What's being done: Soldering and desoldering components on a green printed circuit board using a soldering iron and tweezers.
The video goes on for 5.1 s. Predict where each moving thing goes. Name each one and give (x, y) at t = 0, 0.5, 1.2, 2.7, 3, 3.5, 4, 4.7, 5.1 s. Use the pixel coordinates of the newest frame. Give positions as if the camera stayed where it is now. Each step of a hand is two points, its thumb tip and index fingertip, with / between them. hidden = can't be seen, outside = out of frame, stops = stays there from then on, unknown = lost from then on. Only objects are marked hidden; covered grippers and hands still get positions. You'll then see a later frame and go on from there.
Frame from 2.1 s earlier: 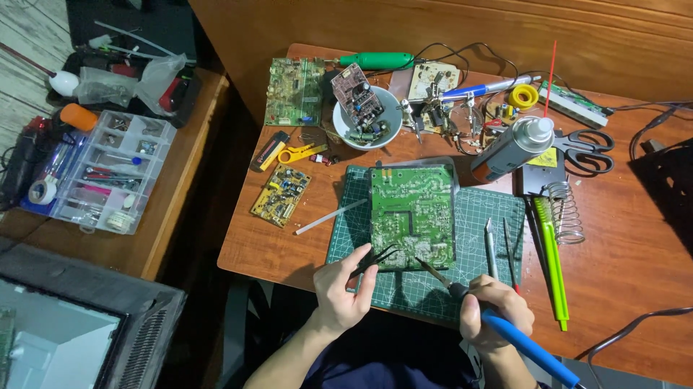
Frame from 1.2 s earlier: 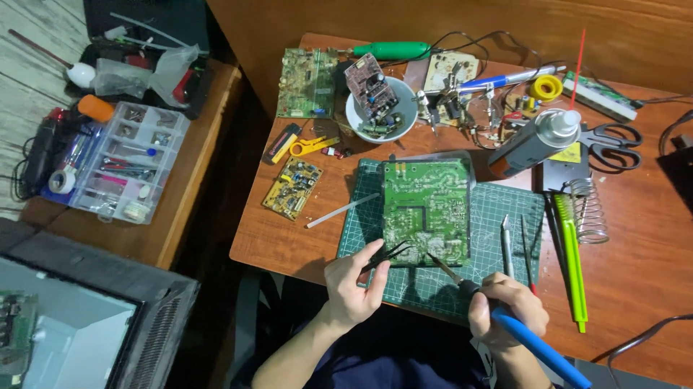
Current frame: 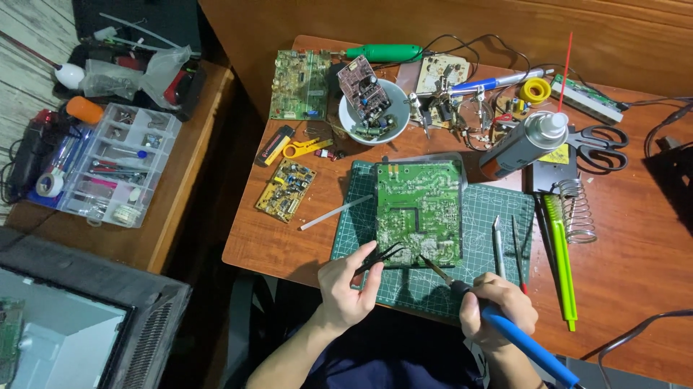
blue-handled soldering iron: (494, 316) (495, 315) (516, 289) (494, 310) stops
black curved tweezers: (377, 259) (377, 258) (370, 240) (374, 236) stops
left hand: (380, 264)/(373, 246) (380, 265)/(374, 246) (366, 251)/(362, 226) (374, 246)/(374, 223) stops
right hand: (469, 293)/(472, 295) (470, 293)/(473, 293) (494, 274)/(492, 267) (474, 292)/(475, 288) (472, 292)/(473, 288) (477, 291)/(477, 288) stops

